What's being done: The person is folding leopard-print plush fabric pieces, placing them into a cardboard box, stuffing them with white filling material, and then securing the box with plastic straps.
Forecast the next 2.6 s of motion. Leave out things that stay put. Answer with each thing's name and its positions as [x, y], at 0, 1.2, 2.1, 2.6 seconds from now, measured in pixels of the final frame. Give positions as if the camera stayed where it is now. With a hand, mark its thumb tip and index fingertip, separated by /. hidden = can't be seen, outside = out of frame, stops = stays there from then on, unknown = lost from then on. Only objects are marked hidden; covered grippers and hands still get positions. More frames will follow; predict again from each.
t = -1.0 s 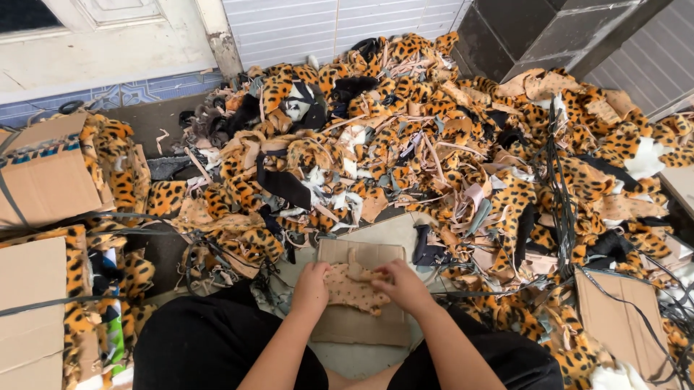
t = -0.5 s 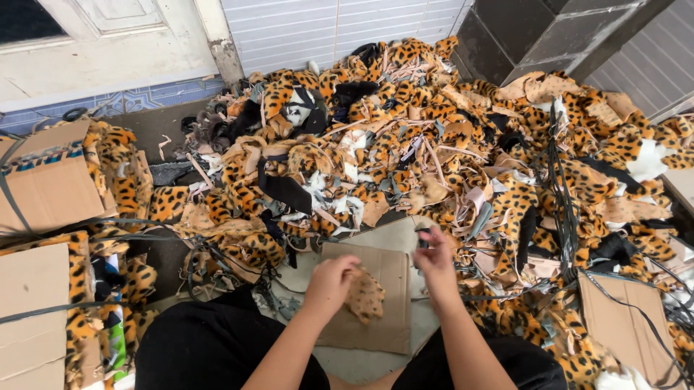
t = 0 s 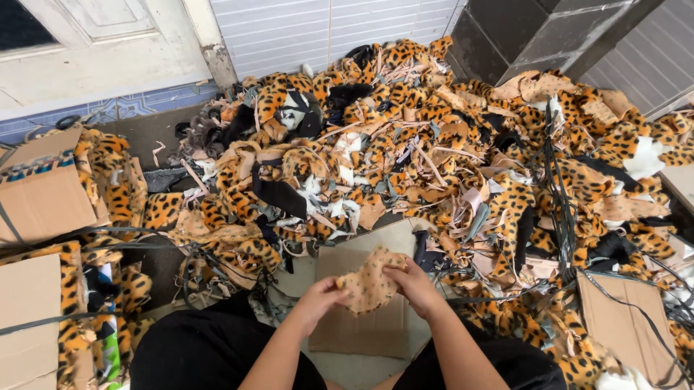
leopard-print fabric piece with tan backing: [370, 284] [355, 273] stops
orange leopard-print plush piece: [514, 208] [514, 208] [519, 201] [529, 199]
left hand: [349, 294]/[352, 285] [341, 293]/[346, 275] [416, 276]/[416, 272] [434, 269]/[436, 266]
right hand: [384, 269]/[386, 259] [383, 291]/[373, 266] [523, 205]/[532, 206] [552, 192]/[546, 189]

